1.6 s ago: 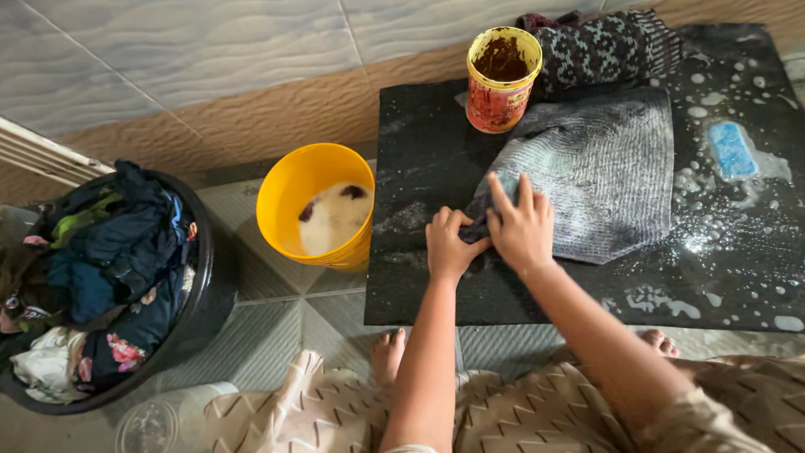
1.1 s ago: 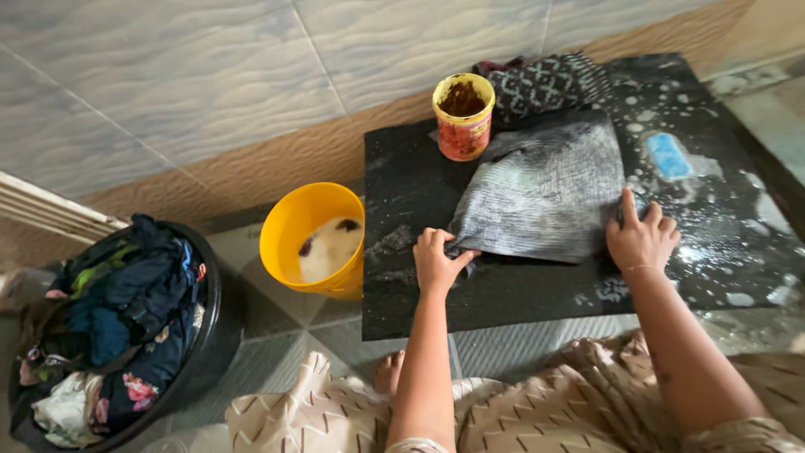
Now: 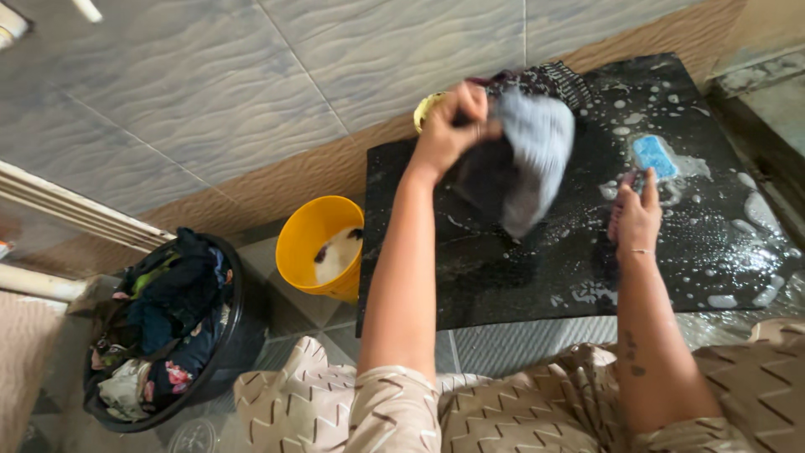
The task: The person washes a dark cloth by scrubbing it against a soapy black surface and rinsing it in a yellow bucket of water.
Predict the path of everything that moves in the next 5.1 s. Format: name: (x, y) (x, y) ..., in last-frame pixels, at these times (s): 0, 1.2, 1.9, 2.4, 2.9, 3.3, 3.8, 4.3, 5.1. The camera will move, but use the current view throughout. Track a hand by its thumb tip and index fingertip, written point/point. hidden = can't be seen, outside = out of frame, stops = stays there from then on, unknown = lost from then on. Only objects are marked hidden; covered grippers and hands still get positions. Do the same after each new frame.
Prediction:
dark grey ribbed cloth: (518, 161) (525, 208) (537, 209) (538, 214) (519, 199) (524, 122) (508, 219) (510, 210) (510, 210)
oval blue scrub brush: (631, 195) (574, 148) (626, 186) (663, 201) (663, 201) (663, 201) (669, 202) (568, 161) (495, 185)
left hand: (498, 132)/(472, 121) (518, 269)/(463, 215) (513, 271)/(464, 214) (506, 264)/(487, 233) (443, 206)/(455, 188) (415, 159)/(429, 135) (434, 244)/(427, 229) (486, 258)/(451, 223) (483, 276)/(426, 231)
right hand: (624, 190)/(650, 166) (569, 165)/(573, 138) (603, 195)/(614, 170) (581, 187)/(558, 154) (577, 144)/(579, 141) (630, 106)/(626, 93) (649, 203)/(677, 165) (556, 179)/(559, 151) (490, 208)/(484, 181)

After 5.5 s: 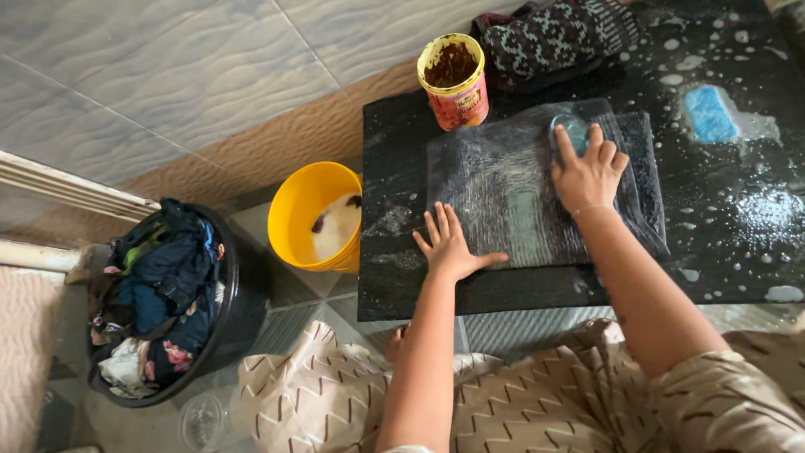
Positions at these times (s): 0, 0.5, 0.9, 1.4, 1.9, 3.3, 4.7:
oval blue scrub brush: (574, 145) (509, 191) (482, 201) (525, 166) (558, 197) (460, 195) (759, 173)
left hand: (504, 264)/(441, 206) (497, 276)/(439, 207) (496, 278)/(441, 210) (499, 272)/(442, 205) (504, 255)/(449, 207) (463, 229)/(446, 207) (550, 227)/(526, 195)
right hand: (553, 164)/(557, 127) (506, 212)/(496, 180) (481, 223)/(479, 190) (529, 176)/(535, 144) (567, 215)/(574, 175) (463, 228)/(449, 200) (648, 168)/(655, 154)

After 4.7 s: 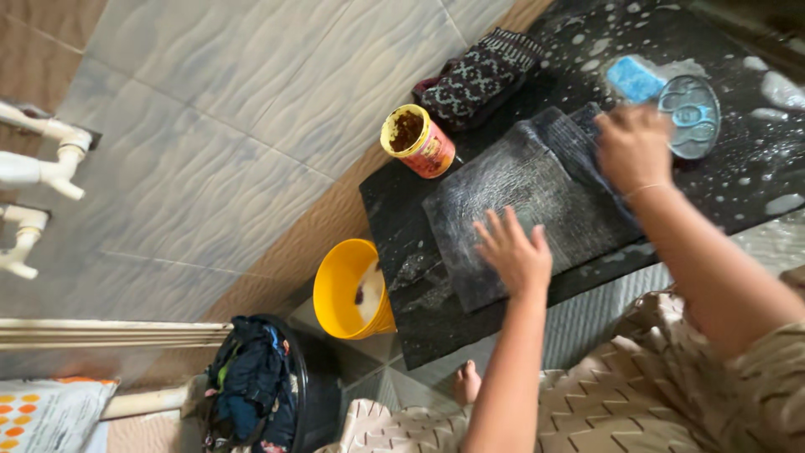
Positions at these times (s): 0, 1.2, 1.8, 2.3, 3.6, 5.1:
dark grey ribbed cloth: (528, 201) (482, 211) (488, 204) (483, 221) (476, 227) (476, 227)
oval blue scrub brush: (688, 117) (688, 117) (688, 117) (688, 117) (545, 157) (442, 250)
left hand: (538, 228)/(505, 209) (579, 254)/(538, 210) (560, 256)/(564, 235) (532, 247)/(520, 230) (513, 250)/(471, 230) (504, 286)/(433, 250)
right hand: (608, 140)/(608, 125) (544, 169)/(542, 159) (567, 127)/(557, 100) (539, 190)/(562, 144) (550, 179)/(533, 146) (462, 253)/(444, 237)

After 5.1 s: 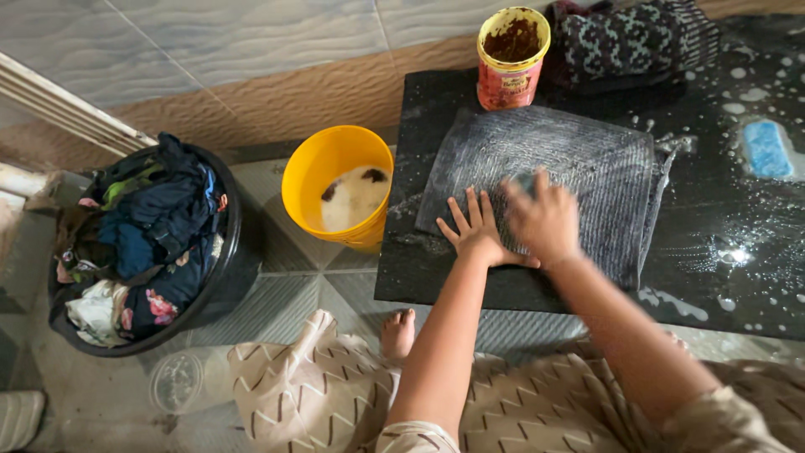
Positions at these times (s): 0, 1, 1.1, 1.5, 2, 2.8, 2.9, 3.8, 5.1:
dark grey ribbed cloth: (547, 191) (547, 191) (547, 191) (547, 191) (547, 191) (547, 191) (547, 191) (547, 191) (566, 178)
oval blue scrub brush: (526, 198) (666, 203) (660, 197) (608, 191) (532, 204) (627, 172) (680, 158) (638, 141) outside
left hand: (535, 263)/(480, 190) (540, 278)/(485, 194) (540, 278)/(484, 195) (540, 278)/(485, 196) (545, 273)/(491, 196) (543, 278)/(488, 196) (544, 278)/(488, 195) (544, 275)/(486, 194) (627, 185)/(606, 179)
right hand: (517, 210)/(511, 184) (639, 208)/(646, 169) (633, 206)/(636, 168) (596, 220)/(585, 180) (516, 221)/(511, 187) (609, 184)/(602, 158) (652, 163)/(648, 136) (613, 148)/(613, 121) (727, 215)/(763, 193)

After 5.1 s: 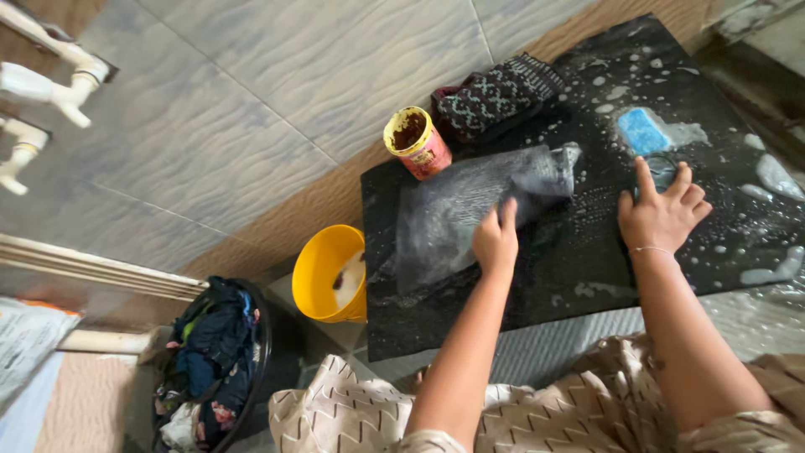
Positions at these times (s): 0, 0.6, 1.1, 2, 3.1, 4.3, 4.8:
dark grey ribbed cloth: (478, 211) (492, 184) (504, 236) stops
oval blue scrub brush: (657, 185) (660, 177) (602, 177) (561, 210) (453, 240) (434, 238) (559, 155)
left hand: (512, 203)/(504, 203) (389, 233)/(397, 219) (422, 256)/(401, 242) (484, 270)/(449, 248) (499, 294)/(438, 261) (433, 272)/(416, 256) (428, 268)/(416, 255)
right hand: (625, 198)/(639, 171) (629, 194)/(647, 168) (573, 191)/(588, 160) (538, 224)/(535, 190) (450, 253)/(435, 231) (431, 259)/(417, 237) (538, 169)/(539, 144)

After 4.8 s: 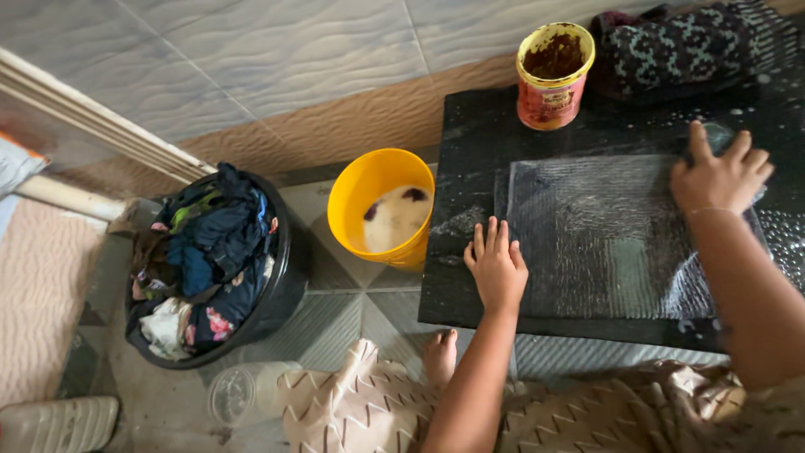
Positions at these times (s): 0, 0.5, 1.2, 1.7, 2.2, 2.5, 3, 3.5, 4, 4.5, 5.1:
dark grey ribbed cloth: (626, 237) (626, 237) (626, 237) (626, 237) (626, 237) (615, 238) (619, 233) (624, 235) (628, 228) (614, 221) (610, 229)
oval blue scrub brush: (714, 151) (558, 205) (512, 215) (543, 246) outside outside stops
left hand: (514, 243)/(502, 222) (501, 247)/(494, 227) (507, 237)/(483, 215) (513, 238)/(490, 215) (545, 255)/(530, 219) (563, 264)/(561, 224) (554, 252)/(544, 216) (535, 220)/(510, 195) (504, 185)/(495, 186) (552, 223)/(525, 197) (576, 250)/(545, 217)
right hand: (682, 161)/(699, 130) (550, 224)/(539, 195) (505, 231)/(485, 207) (536, 269)/(514, 236) (792, 254)/outside (707, 242)/(727, 239) (732, 249)/(746, 239) (714, 211)/(740, 180) (731, 182)/(740, 139) (698, 177)/(716, 150) (678, 226)/(710, 187)

